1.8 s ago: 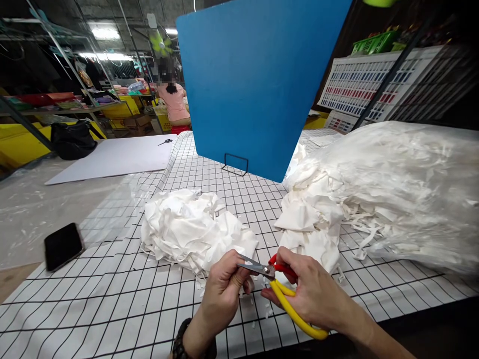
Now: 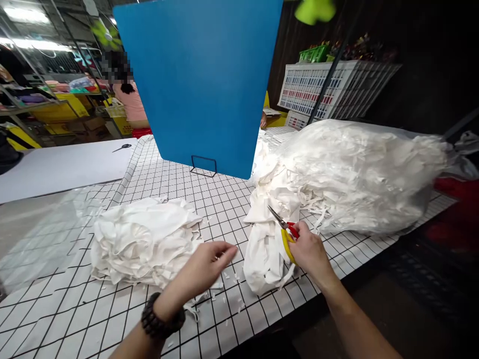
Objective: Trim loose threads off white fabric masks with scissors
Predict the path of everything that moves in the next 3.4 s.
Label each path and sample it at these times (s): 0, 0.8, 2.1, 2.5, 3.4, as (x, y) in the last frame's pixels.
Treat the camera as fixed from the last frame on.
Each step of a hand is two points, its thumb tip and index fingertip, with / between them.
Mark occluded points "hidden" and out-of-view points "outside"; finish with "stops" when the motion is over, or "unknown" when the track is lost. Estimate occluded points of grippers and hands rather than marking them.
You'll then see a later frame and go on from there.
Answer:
scissors with red and yellow handles: (285, 232) (287, 286) (267, 271) (268, 273) (302, 229)
white fabric mask: (268, 207) (276, 246) (249, 251) (250, 252) (255, 259)
left hand: (238, 252)/(241, 252) (269, 239)/(270, 239) (239, 259)/(244, 265) (239, 261)/(243, 268) (218, 255)/(226, 258)
right hand: (286, 236)/(289, 232) (271, 287)/(282, 281) (257, 278)/(267, 261) (257, 279)/(271, 268) (285, 231)/(295, 228)

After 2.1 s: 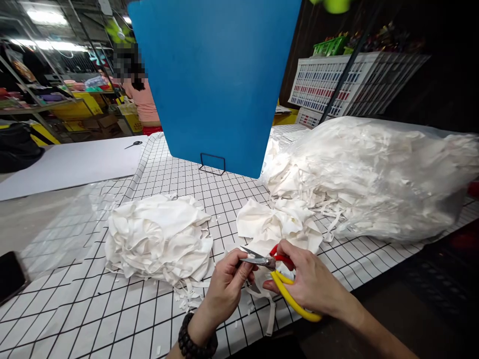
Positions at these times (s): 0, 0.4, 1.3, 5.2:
scissors with red and yellow handles: (281, 275) (282, 277) (319, 233) (271, 254)
white fabric mask: (263, 253) (264, 254) (269, 262) hidden
left hand: (252, 261)/(257, 267) (252, 263)/(256, 270) (231, 255)/(239, 260) unknown
right hand: (270, 282)/(281, 264) (270, 283)/(286, 272) (300, 234)/(310, 231) (257, 264)/(271, 248)

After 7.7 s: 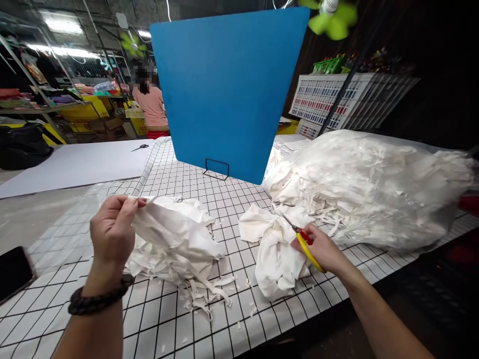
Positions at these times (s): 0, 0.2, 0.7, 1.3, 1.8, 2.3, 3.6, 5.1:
scissors with red and yellow handles: (302, 239) (296, 227) (341, 211) (365, 207) (295, 192) (270, 202) (255, 251) (269, 286)
white fabric mask: (266, 223) (266, 223) (289, 221) (309, 242) (273, 244) (259, 254) (253, 272) (244, 255)
right hand: (291, 241)/(302, 239) (288, 231)/(297, 226) (319, 212)/(330, 212) (328, 218)/(326, 208) (280, 202)/(282, 194) (260, 217)/(266, 206) (241, 264)/(248, 249) (257, 290)/(273, 281)

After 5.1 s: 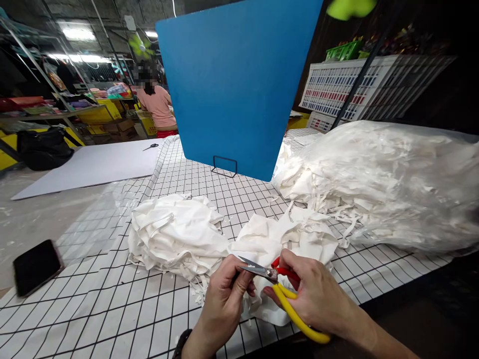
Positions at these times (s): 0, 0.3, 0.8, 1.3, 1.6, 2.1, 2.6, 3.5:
scissors with red and yellow handles: (281, 286) (282, 286) (299, 262) (284, 255) (315, 225) (311, 208) (302, 212) (288, 250)
white fabric mask: (256, 254) (256, 254) (254, 264) (231, 270) (237, 256) (240, 255) (262, 271) (248, 283)
left hand: (249, 272)/(255, 283) (249, 271)/(255, 283) (207, 253)/(214, 258) (204, 264)/(197, 254) (249, 290)/(252, 277) (255, 257)/(255, 262) (260, 226)/(263, 235) (265, 262)/(260, 275)
right hand: (269, 289)/(286, 281) (268, 289)/(289, 283) (283, 267)/(295, 259) (275, 258)/(282, 253) (299, 229)/(300, 226) (292, 218)/(294, 211) (279, 226)/(288, 215) (272, 267)/(275, 250)

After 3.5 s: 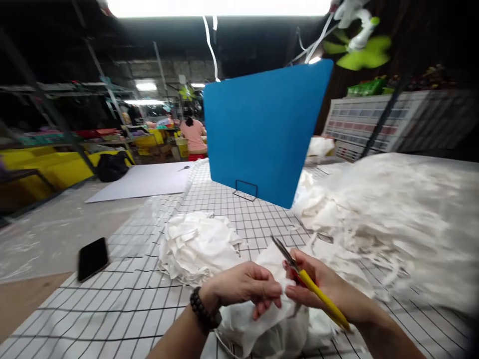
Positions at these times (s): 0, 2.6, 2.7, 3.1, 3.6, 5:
scissors with red and yellow handles: (306, 278) hidden hidden hidden hidden (293, 302)
white fabric mask: (266, 304) hidden hidden hidden (256, 285) (265, 278)

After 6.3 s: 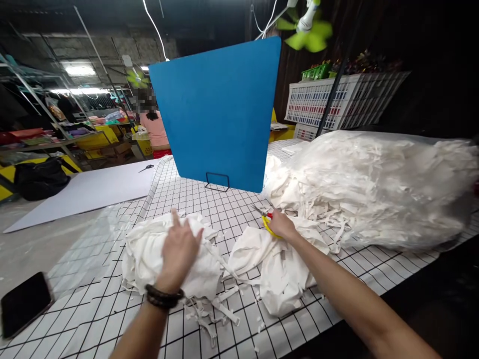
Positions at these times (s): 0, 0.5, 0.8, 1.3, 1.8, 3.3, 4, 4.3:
scissors with red and yellow handles: (266, 219) (268, 178) (270, 199) (253, 237) (263, 262) (231, 239) (289, 282) (288, 292)
white fabric mask: (269, 249) (262, 237) (258, 257) (259, 271) (265, 281) (247, 273) (232, 269) (232, 269)
left hand: (206, 229)/(195, 224) (253, 236)/(263, 239) (252, 244)/(263, 240) (224, 241)/(228, 257) (261, 297)/(248, 300) (264, 279)/(270, 292) (241, 273)/(245, 279) (248, 280)/(250, 286)
right hand: (266, 219)/(269, 216) (249, 183)/(259, 181) (251, 207)/(259, 202) (241, 257)/(249, 233) (259, 273)/(262, 261) (229, 250)/(232, 238) (277, 302)/(288, 280) (276, 312)/(286, 287)

